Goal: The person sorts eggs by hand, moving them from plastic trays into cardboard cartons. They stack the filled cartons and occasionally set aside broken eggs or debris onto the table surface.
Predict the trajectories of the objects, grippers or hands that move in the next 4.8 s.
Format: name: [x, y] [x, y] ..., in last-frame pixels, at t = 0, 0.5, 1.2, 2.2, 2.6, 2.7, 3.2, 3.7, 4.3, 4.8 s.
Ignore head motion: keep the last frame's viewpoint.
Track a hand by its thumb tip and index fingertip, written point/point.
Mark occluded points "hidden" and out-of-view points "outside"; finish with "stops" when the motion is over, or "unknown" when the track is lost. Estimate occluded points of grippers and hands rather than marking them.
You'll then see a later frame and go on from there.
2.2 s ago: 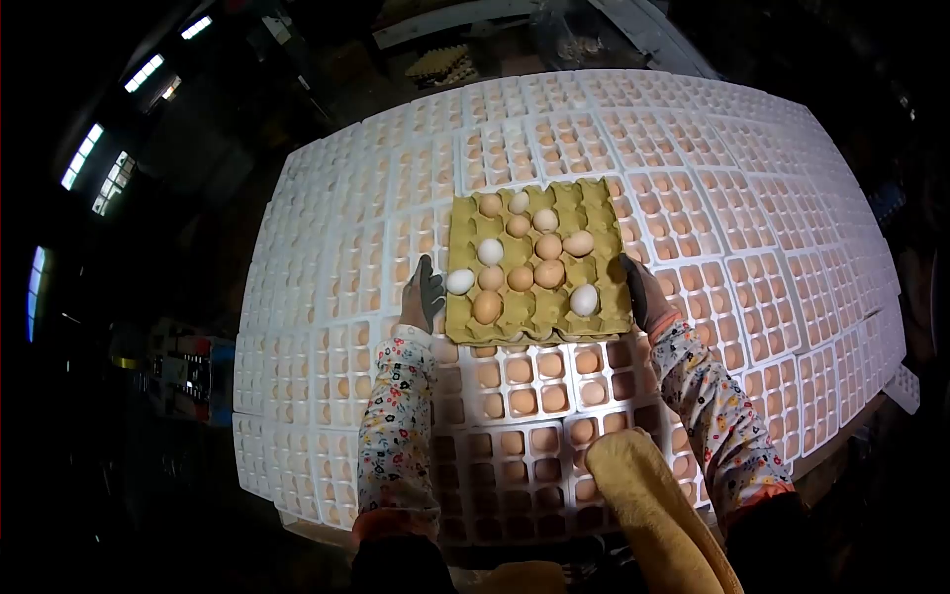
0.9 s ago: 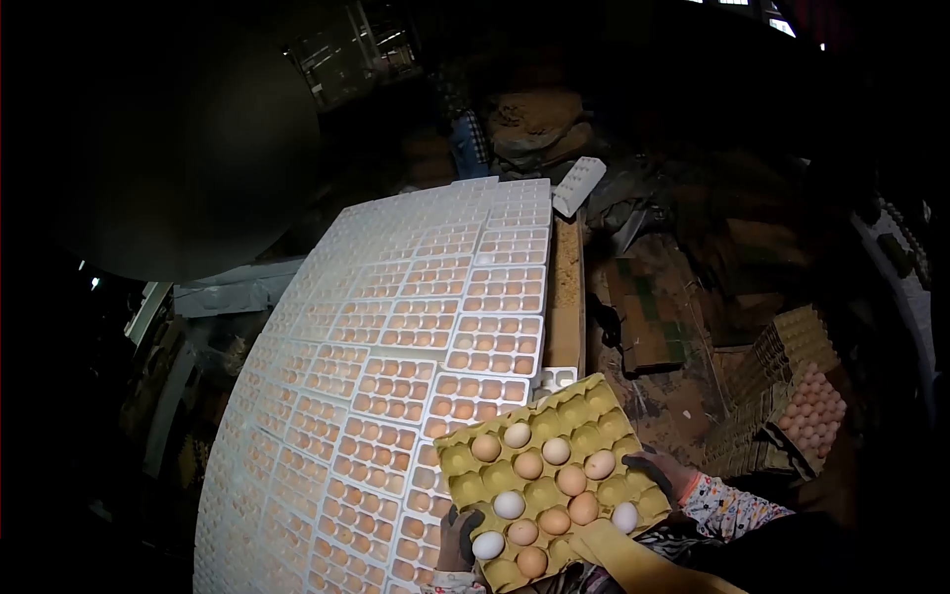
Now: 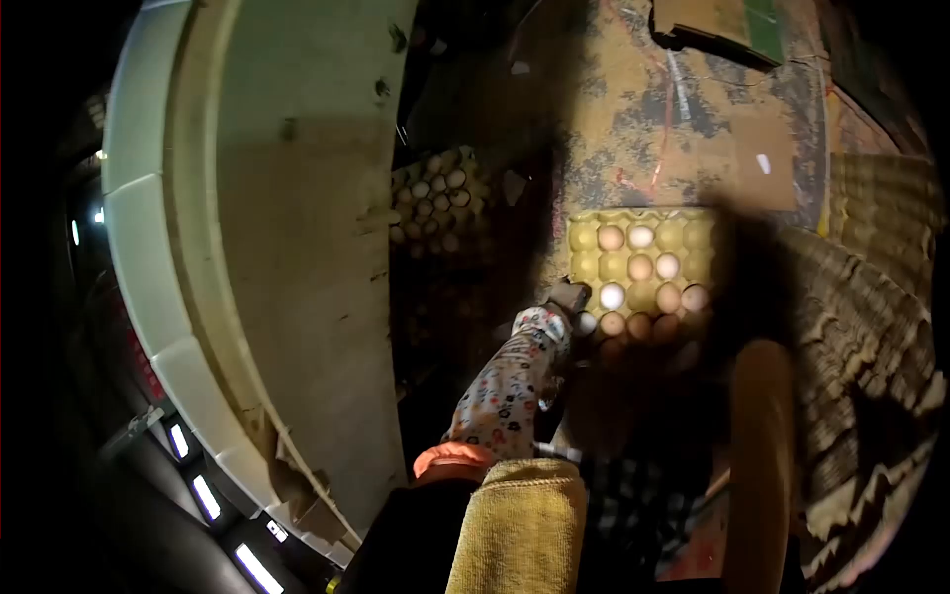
yellow cardboard egg tray: [646, 285] [646, 224] stops
cardboard egg tray with a broken yolk: [441, 200] [441, 200] [453, 217] [614, 98] stops
cardboard tray of cracked eggshells: hidden hidden hidden [448, 209] [448, 209] [448, 209] [447, 211] [473, 119] stops
light brown egg: [610, 238] [606, 199] [613, 195] [613, 195] [613, 195] [613, 195] [613, 195] [613, 195] [613, 195] [486, 217]
off-white egg: [640, 236] [626, 190] stops
white egg: [585, 322] [609, 268] [614, 262] stops
white egg: [612, 296] [622, 239] stops
brown egg: [640, 267] [635, 211] stops
pale cream egg: [668, 266] [653, 204] stops
speckled pale egg: [695, 297] [682, 220] [690, 219] [690, 219] [690, 219] [690, 219] [690, 219] [690, 219] [690, 219] hidden
left hand: [591, 294]/[593, 290] [608, 244]/[608, 238] [477, 242]/[475, 236] [597, 137]/[599, 133] [489, 233]/[490, 223] [474, 236]/[475, 226] [473, 231]/[472, 222] [475, 179]/[471, 174] [596, 212]/[586, 193] [514, 222]/[504, 218]
right hand: [738, 307]/[735, 301] [698, 212]/[694, 201] [707, 208]/[699, 199] [710, 213]/[706, 211] [708, 214]/[705, 212] [708, 211]/[708, 211] [713, 209]/[712, 207] [709, 212]/[713, 212] [691, 193]/[700, 171] [623, 199]/[620, 183]

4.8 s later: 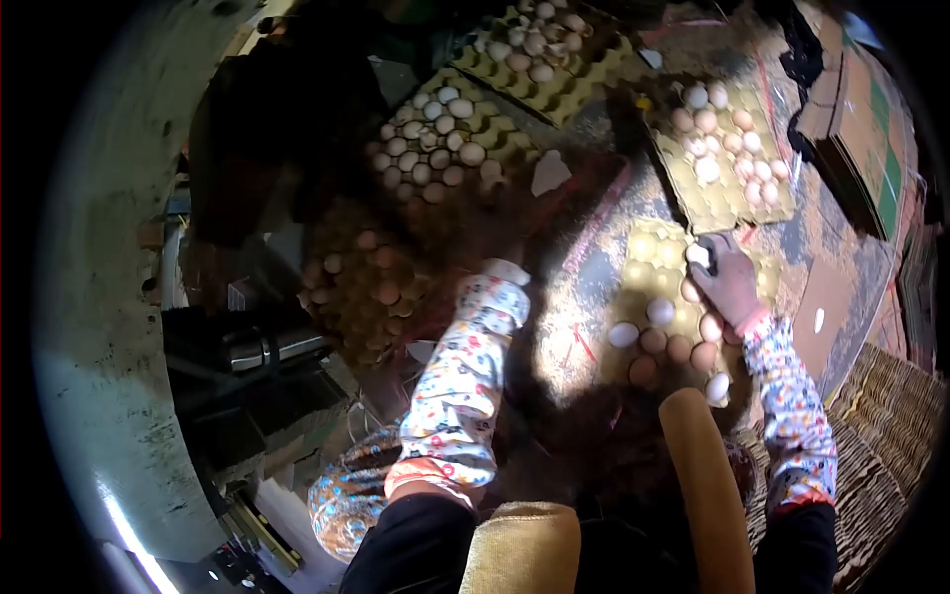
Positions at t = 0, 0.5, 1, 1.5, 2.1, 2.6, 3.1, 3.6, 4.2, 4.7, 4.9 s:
off-white egg: [698, 255] [525, 167] [540, 195] [540, 195] [540, 195] [540, 195] [540, 195] hidden hidden hidden hidden
white egg: [623, 334] [624, 334] [624, 334] [537, 269] [448, 209] [436, 229] [436, 229] [436, 229] [436, 229] hidden hidden
brown egg: [692, 290] [693, 289] [694, 289] [713, 267] [511, 156] stops
pale cream egg: [719, 294] [719, 294] [719, 294] [719, 294] [719, 294] [719, 294] [726, 291] [559, 194] hidden hidden hidden
speckled pale egg: hidden hidden hidden hidden hidden [734, 327] [728, 328] [559, 169] hidden hidden hidden
left hand: [526, 201]/[514, 189] [505, 232]/[491, 212] [630, 342]/[636, 313] [652, 295]/[644, 283] [456, 216]/[419, 192] [679, 311]/[690, 284] [731, 289]/[734, 280] [548, 151]/[565, 158] [543, 211]/[549, 190] [443, 80]/[417, 76] [545, 114]/[531, 88]
right hand: [695, 262]/[701, 241] [553, 168]/[555, 154] [704, 306]/[700, 272] [723, 263]/[702, 252] [510, 155]/[512, 147] [753, 318]/[757, 293] [737, 350]/[748, 318] [722, 277]/[749, 250] stops

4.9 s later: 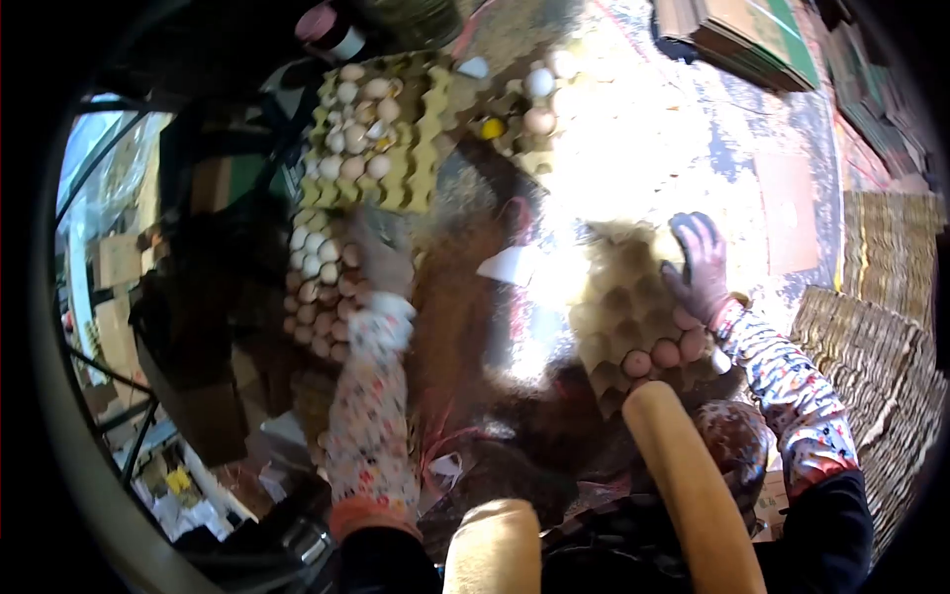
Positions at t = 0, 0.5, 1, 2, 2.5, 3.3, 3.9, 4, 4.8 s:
yellow cardboard egg tray: [646, 309] [663, 314] [680, 323] [659, 85] [778, 164] stops
cardboard egg tray with a broken yolk: [594, 126] [594, 126] [594, 126] [592, 126] [607, 121] [585, 134] [589, 131] [587, 131] [635, 282]
left hand: [398, 220]/[369, 202] [588, 282]/[572, 246] [626, 376]/[597, 347] [572, 126]/[562, 110] [621, 159]/[594, 120] [544, 163]/[558, 155] [532, 161]/[559, 148] [564, 174]/[564, 160] [592, 350]/[585, 310]
right hand: [668, 268]/[678, 223] [706, 251]/[706, 221] [770, 332]/[759, 315] [698, 186]/[719, 148] [760, 228]/[748, 220] [597, 109]/[590, 83] [646, 168]/[641, 144] [659, 161]/[654, 130] [682, 288]/[658, 244]

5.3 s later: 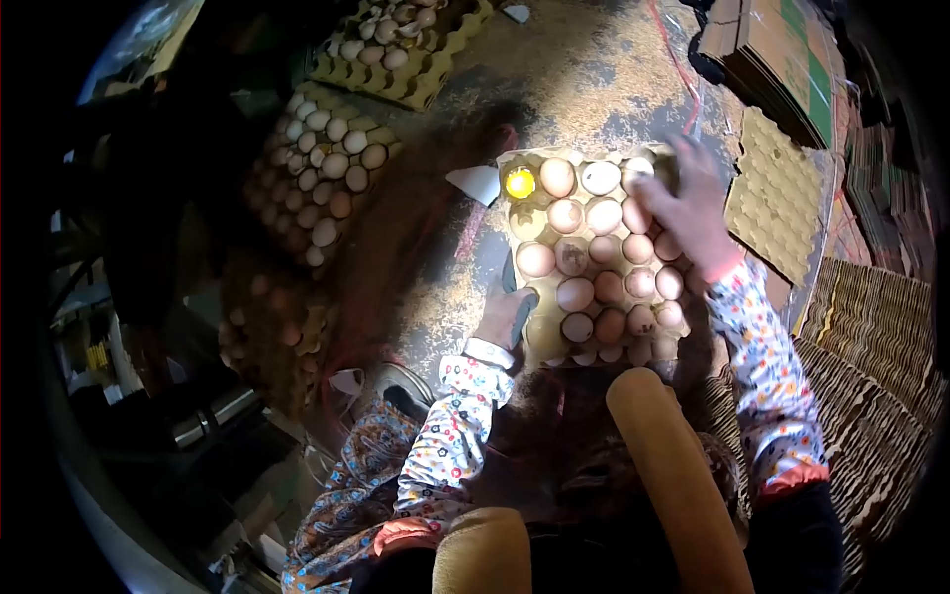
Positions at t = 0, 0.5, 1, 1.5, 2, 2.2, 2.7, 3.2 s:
cardboard egg tray with a broken yolk: [597, 252] [688, 270] [618, 278] [550, 276] [275, 153] [281, 159] [264, 163] [289, 168]
full cardboard tray of pale eggs: [601, 356] [601, 356] [511, 312] [411, 261] [325, 217] [326, 217] [329, 177] [345, 195]
left hand: [536, 289]/[527, 256] [622, 315]/[610, 258] [517, 278]/[539, 269] [443, 234]/[468, 229] [253, 151]/[263, 153] [254, 140]/[257, 142] [238, 123]/[238, 131] [264, 103]/[243, 86]
right hand: [645, 181]/[666, 133] [762, 273]/[747, 256] [706, 289]/[705, 264] [632, 277]/[647, 244] [416, 152]/[438, 120] [393, 185]/[416, 150] [290, 218]/[324, 182] [321, 276]/[333, 233]

